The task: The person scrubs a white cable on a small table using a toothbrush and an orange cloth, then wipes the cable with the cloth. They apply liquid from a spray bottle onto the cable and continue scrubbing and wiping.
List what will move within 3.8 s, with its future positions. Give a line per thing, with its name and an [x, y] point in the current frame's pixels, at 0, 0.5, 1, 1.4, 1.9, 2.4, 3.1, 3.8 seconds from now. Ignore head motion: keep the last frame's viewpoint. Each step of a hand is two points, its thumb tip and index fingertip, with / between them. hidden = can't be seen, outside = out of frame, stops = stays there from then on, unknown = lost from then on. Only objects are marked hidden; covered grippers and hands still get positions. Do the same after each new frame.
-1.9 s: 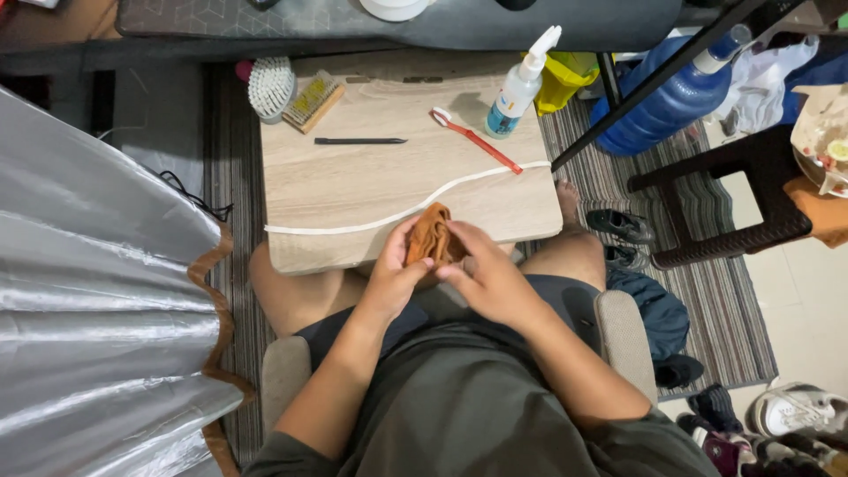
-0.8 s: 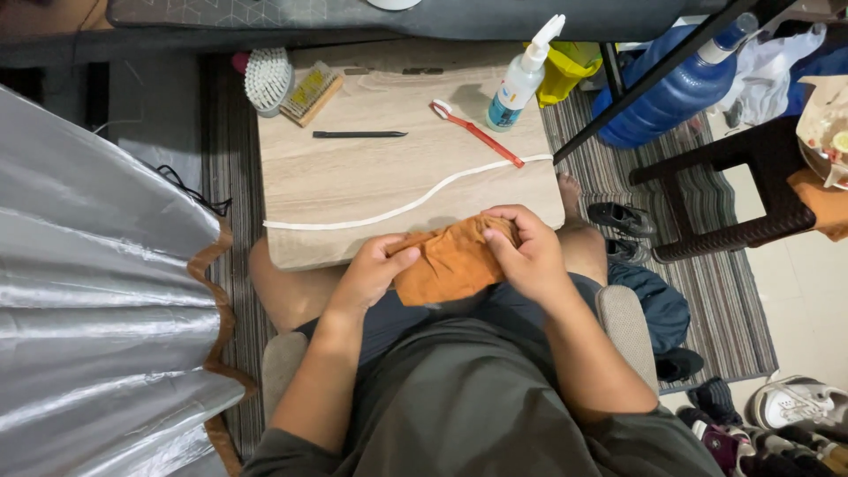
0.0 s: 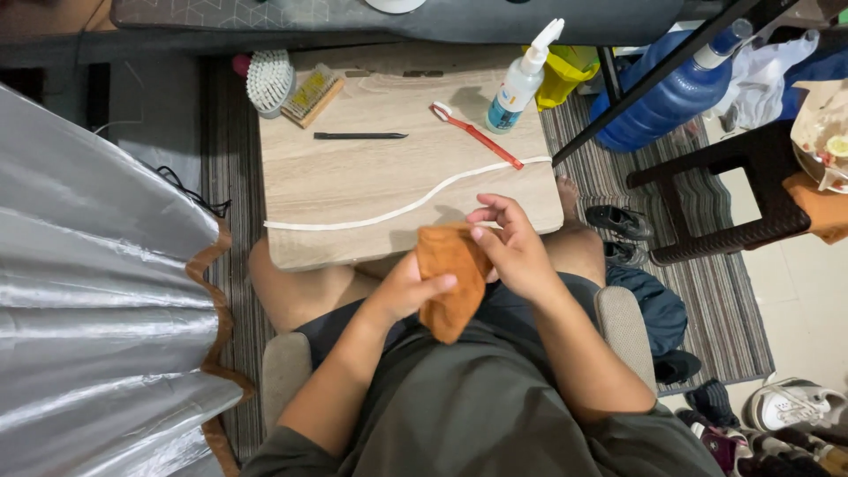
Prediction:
orange cloth: [452, 278] [428, 229] [445, 225] [439, 237] [435, 241] [446, 250] [453, 244] [457, 242]
left hand: [459, 283]/[457, 238] [414, 248]/[435, 222] [436, 253]/[436, 227] [429, 251]/[425, 235] [383, 221]/[388, 220] [403, 245]/[406, 228] [408, 244]/[405, 229] [410, 237]/[407, 236]
right hand: [477, 234]/[483, 195] [434, 265]/[439, 228] [459, 237]/[454, 214] [459, 238]/[450, 221] [483, 231]/[472, 216] [485, 233]/[482, 221] [515, 237]/[496, 223] [500, 223]/[501, 215]

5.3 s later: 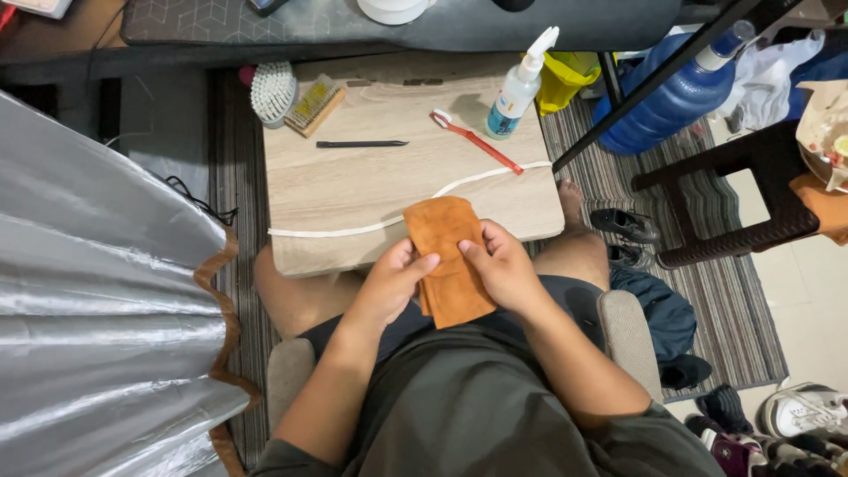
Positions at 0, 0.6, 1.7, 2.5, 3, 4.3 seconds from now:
orange cloth: [448, 260] [459, 278] [471, 187] [429, 196] [434, 192] [421, 231]
left hand: [443, 258]/[443, 237] [445, 285]/[444, 244] [447, 265]/[424, 225] [423, 271]/[416, 222] [426, 270]/[417, 221] [441, 231]/[398, 211]
right hand: [465, 242]/[461, 238] [461, 248]/[460, 253] [479, 205]/[467, 181] [436, 229]/[416, 207] [446, 226]/[423, 201] [463, 244]/[461, 245]

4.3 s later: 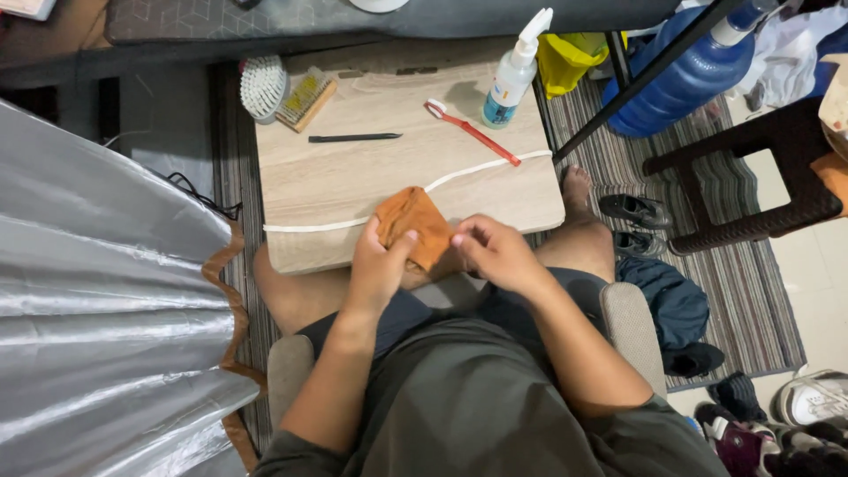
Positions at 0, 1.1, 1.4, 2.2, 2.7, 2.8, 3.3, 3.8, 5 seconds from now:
orange cloth: [415, 225] [414, 184] [398, 172] [425, 169] [415, 181] [412, 182] [390, 187] [368, 192] [423, 179]
flat white cable: [431, 186] [431, 186] [425, 188] [456, 175] [450, 177] [448, 178] [426, 186] [416, 189] [452, 175]
left hand: [434, 226]/[392, 204] [448, 214]/[438, 181] [414, 178]/[407, 160] [447, 196]/[439, 164] [439, 212]/[434, 186] [434, 214]/[431, 187] [404, 214]/[400, 193] [388, 224]/[375, 198] [432, 207]/[435, 183]
right hand: [460, 237]/[457, 238] [495, 185]/[484, 164] [494, 185]/[484, 165] [493, 185]/[485, 165] [492, 185]/[484, 165] [491, 185]/[484, 166] [493, 184]/[485, 165] [492, 184]/[485, 166] [494, 182]/[489, 160]

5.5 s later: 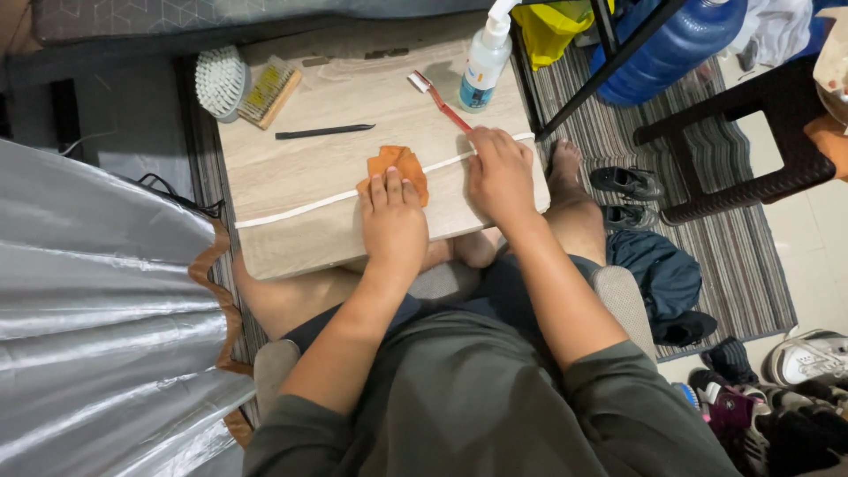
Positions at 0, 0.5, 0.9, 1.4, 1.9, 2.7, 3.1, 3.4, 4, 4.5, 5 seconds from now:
orange cloth: [395, 174] [366, 194] [360, 190] [364, 193] [356, 189] stops
red toothbrush: [450, 114] [446, 112] [454, 139] [424, 171] [422, 175] [415, 182] [434, 176] [446, 168] [427, 130] stops
white spray bottle with blue label: [486, 60] [486, 60] [486, 60] [486, 60] [486, 60] [486, 60] [486, 60] [486, 60] [486, 60] [486, 60] [531, 69]
flat white cable: [427, 168] [401, 186] stops
left hand: [408, 202]/[406, 180] [378, 218]/[373, 204] [409, 217]/[392, 188] [404, 223]/[389, 187] [402, 220]/[381, 183] [394, 251]/[381, 185] [393, 248]/[380, 184] [393, 250]/[381, 184] [393, 249]/[380, 184] [398, 243]/[380, 183] [378, 223]/[375, 182]
right hand: [473, 156]/[467, 134] [484, 144]/[474, 128] [457, 177]/[442, 164] [435, 186]/[427, 182] [436, 187]/[427, 185] [429, 200]/[424, 191] [457, 201]/[448, 187] [472, 200]/[467, 177] [458, 139]/[448, 130] [476, 94]/[524, 52] [513, 78]/outside

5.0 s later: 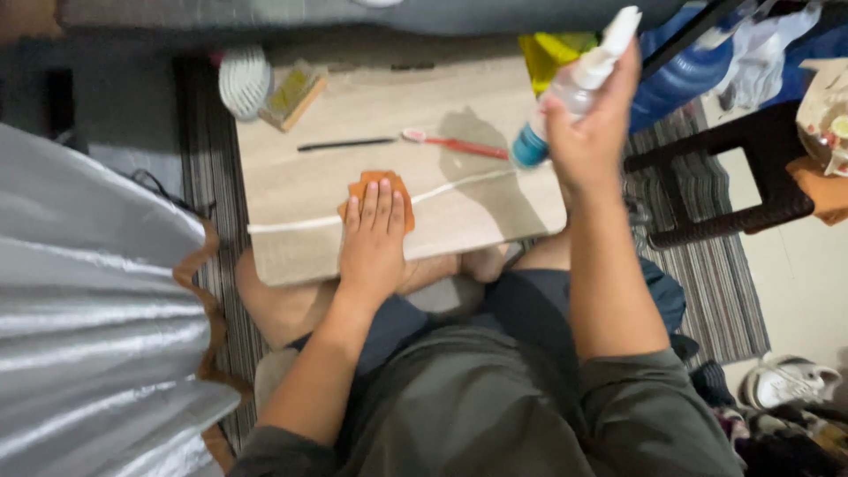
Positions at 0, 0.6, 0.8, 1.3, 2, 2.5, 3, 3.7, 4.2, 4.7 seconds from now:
red toothbrush: [456, 144] [456, 144] [456, 144] [456, 144] [456, 144] [456, 144] [456, 144] [456, 144] [456, 144] [458, 185]
white spray bottle with blue label: [570, 93] [466, 266] [468, 267] [463, 267] [474, 262] [480, 258] [547, 77] [512, 65] [514, 72] [514, 72]
left hand: [397, 234]/[398, 192] [409, 256]/[399, 194] [409, 253]/[399, 193] [408, 254]/[399, 193] [408, 255]/[399, 194] [408, 254]/[399, 193] [415, 253]/[398, 192] [415, 250]/[397, 192] [411, 254]/[400, 195] [409, 257]/[399, 194]
right hand: [552, 101]/[624, 32] [448, 232]/[435, 217] [449, 231]/[436, 219] [439, 233]/[428, 220] [455, 226]/[443, 214] [463, 224]/[451, 212] [549, 57]/[552, 49] [523, 48]/[527, 20] [463, 143]/[460, 119] [479, 208]/[471, 181]

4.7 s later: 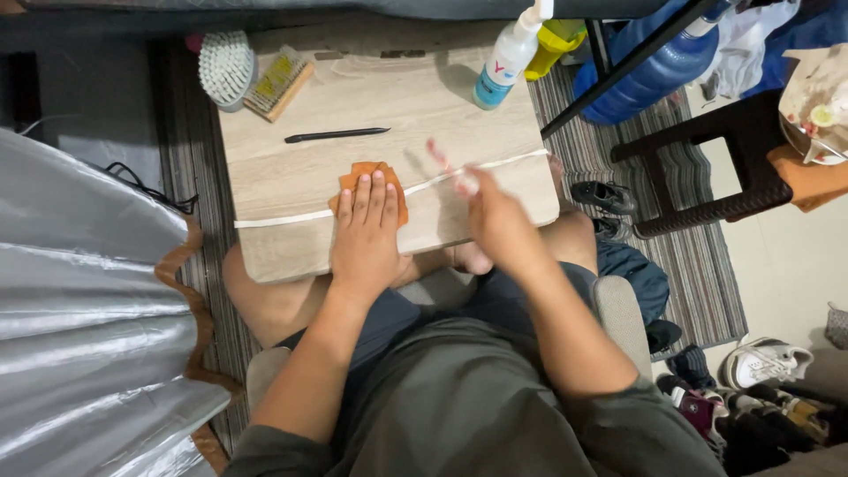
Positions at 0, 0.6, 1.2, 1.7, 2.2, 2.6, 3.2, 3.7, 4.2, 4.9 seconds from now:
red toothbrush: [453, 176] [458, 196] [459, 196] [462, 195] [456, 199] [433, 220] [434, 214] [433, 216] [438, 211] [431, 212]
right hand: [473, 199]/[465, 172] [470, 221]/[464, 205] [474, 225]/[469, 202] [472, 226]/[467, 197] [461, 234]/[452, 201] [436, 244]/[424, 220] [448, 247]/[434, 216] [447, 245]/[434, 218] [447, 241]/[437, 210] [435, 243]/[432, 213]

